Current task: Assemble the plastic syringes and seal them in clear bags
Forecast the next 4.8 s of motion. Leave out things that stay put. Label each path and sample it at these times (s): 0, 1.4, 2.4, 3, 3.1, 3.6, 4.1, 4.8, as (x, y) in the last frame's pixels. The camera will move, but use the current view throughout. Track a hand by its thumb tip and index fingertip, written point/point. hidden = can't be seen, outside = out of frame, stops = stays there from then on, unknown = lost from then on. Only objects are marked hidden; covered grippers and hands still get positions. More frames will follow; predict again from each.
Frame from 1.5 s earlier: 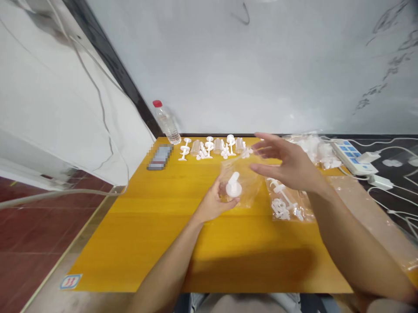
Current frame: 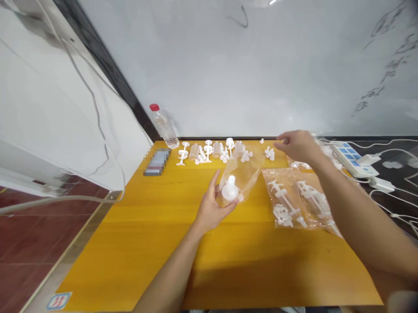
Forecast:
small white nozzle: hidden hidden hidden (270, 151) (270, 151) (252, 166) hidden hidden
small white nozzle: hidden hidden hidden (266, 150) (266, 150) (266, 150) (266, 151) (243, 187)

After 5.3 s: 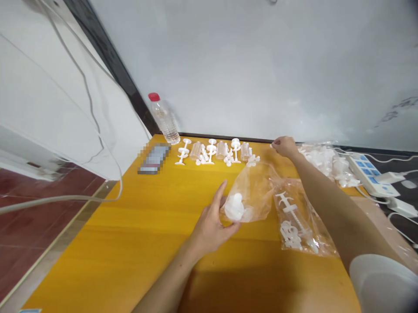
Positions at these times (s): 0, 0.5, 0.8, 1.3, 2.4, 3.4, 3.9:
clear bag containing a syringe: (248, 195) (247, 196) (254, 230) (259, 245) (259, 246) (254, 257) (240, 262)
left hand: (237, 222)/(225, 185) (247, 224)/(227, 183) (261, 256)/(245, 203) (249, 219)/(240, 201) (248, 202)/(242, 204) (239, 223)/(239, 219) (221, 237)/(215, 229)
right hand: (275, 145)/(274, 147) (293, 211)/(283, 185) (292, 230)/(277, 207) (278, 223)/(271, 227) (284, 220)/(277, 223) (271, 217)/(269, 216) (275, 227)/(268, 220)

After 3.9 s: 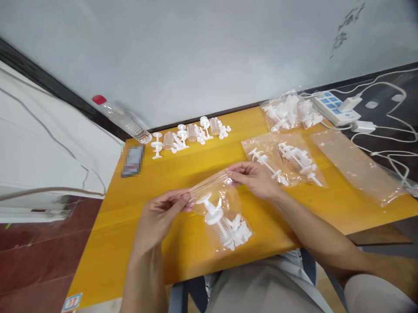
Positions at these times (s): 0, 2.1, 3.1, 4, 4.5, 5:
clear bag containing a syringe: (221, 212) (235, 151) stops
clear syringe barrel: (214, 126) (214, 125) (208, 139) (212, 173) stops
white syringe tip: hidden hidden (221, 119) (224, 165) (225, 164) (229, 167)
left hand: (188, 194)/(186, 192) (215, 126)/(206, 125) (188, 136)/(194, 136) (199, 165)/(203, 174) (204, 171)/(201, 165) (204, 170)/(202, 167)
right hand: (229, 171)/(230, 170) (233, 116)/(230, 112) (221, 116)/(223, 121) (228, 166)/(228, 164) (228, 162)/(230, 162) (230, 162)/(234, 169)

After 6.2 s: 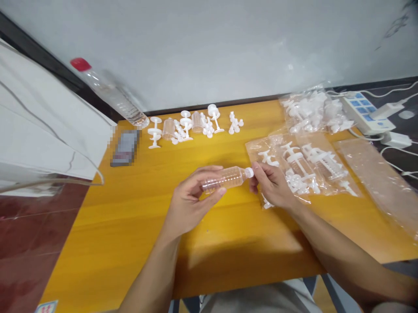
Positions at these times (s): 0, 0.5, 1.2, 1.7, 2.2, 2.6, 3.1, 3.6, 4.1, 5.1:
clear syringe barrel: (223, 179) (225, 183) (234, 183) (239, 189) (220, 166) (251, 148) (261, 145) (260, 163) (253, 173) (239, 180)
white syringe plunger: (215, 117) (215, 117) (215, 117) (215, 117) (215, 117) (215, 117) (219, 103) (211, 181) (202, 186) (216, 189)
white syringe tip: (249, 173) (248, 179) (257, 176) (262, 180) (237, 151) (276, 139) (286, 136) hidden hidden (263, 171)
left hand: (224, 189)/(222, 180) (223, 194)/(224, 189) (232, 198)/(232, 173) (236, 201)/(239, 179) (223, 175)/(216, 166) (224, 133)/(222, 125) (226, 122)/(227, 123) (163, 194)/(166, 187) (156, 193)/(157, 186) (224, 181)/(218, 176)
right hand: (252, 166)/(257, 185) (252, 168)/(262, 187) (255, 160)/(269, 186) (274, 160)/(292, 185) (337, 148)/(339, 151) (264, 137)/(263, 148) (278, 133)/(273, 144) (270, 153)/(264, 161) (265, 164)/(259, 170) (251, 178)/(245, 178)

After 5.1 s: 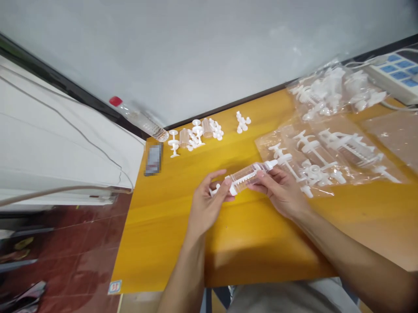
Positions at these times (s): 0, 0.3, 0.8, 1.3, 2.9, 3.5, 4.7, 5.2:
clear syringe barrel: (247, 177) (247, 176) (245, 176) (245, 178) (202, 178) (200, 238) (223, 244) (231, 234)
white syringe plunger: (227, 187) (226, 184) (224, 183) (224, 188) (176, 193) (178, 248) (201, 265) (213, 248)
white syringe tip: (270, 164) (268, 163) (265, 165) (264, 168) (228, 162) (220, 231) hidden hidden
clear plastic bag: hidden hidden hidden hidden (302, 212) (274, 223) (256, 226) (259, 223)
left hand: (232, 179)/(228, 174) (234, 188)/(234, 185) (231, 189)/(221, 169) (239, 198)/(230, 175) (197, 191)/(187, 179) (193, 246)/(188, 234) (223, 263)/(188, 227) (218, 248)/(207, 224)
right hand: (258, 173)/(253, 174) (258, 172)/(254, 172) (255, 171)/(253, 174) (253, 177)/(251, 177) (314, 220)/(297, 209) (239, 234)/(236, 222) (231, 238)/(216, 228) (231, 237)/(215, 231)

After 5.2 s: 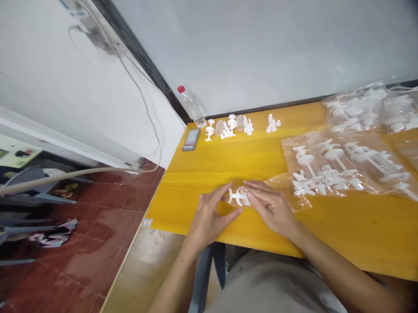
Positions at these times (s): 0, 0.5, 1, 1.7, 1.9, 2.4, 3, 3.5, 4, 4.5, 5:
clear syringe barrel: (250, 197) (243, 202) (243, 205) (246, 187) (239, 170) stops
white syringe plunger: (238, 197) (233, 203) (232, 206) (239, 169) (235, 157) (240, 155) (243, 160) (242, 160) stops
clear plastic bag: (274, 194) (271, 193) (266, 196) (235, 161) (232, 149) (241, 151) (249, 154) (250, 156) (249, 154) (246, 153) (246, 155)
small white nozzle: hidden hidden hidden (280, 117) (280, 117) (273, 123) hidden hidden hidden hidden hidden
small white nozzle: hidden hidden hidden hidden hidden hidden (256, 108) (274, 120) (233, 137) hidden hidden
small white nozzle: hidden hidden hidden hidden hidden hidden (254, 118) (254, 118) (254, 118) (268, 125) (232, 143)
left hand: (236, 207)/(232, 186) (231, 221)/(228, 202) (221, 212)/(219, 207) (267, 201)/(240, 167) (257, 172)/(249, 160) (251, 167)/(249, 157) (253, 169)/(251, 159) (250, 173)/(248, 163) stops
right hand: (249, 198)/(238, 191) (240, 202)/(239, 193) (247, 202)/(237, 195) (256, 156)/(242, 140) (265, 134)/(259, 116) (271, 126)/(270, 128) (250, 130)/(247, 126) (276, 120)/(275, 119) (238, 141)/(245, 148) (266, 129)/(265, 128) (233, 144)/(236, 152)

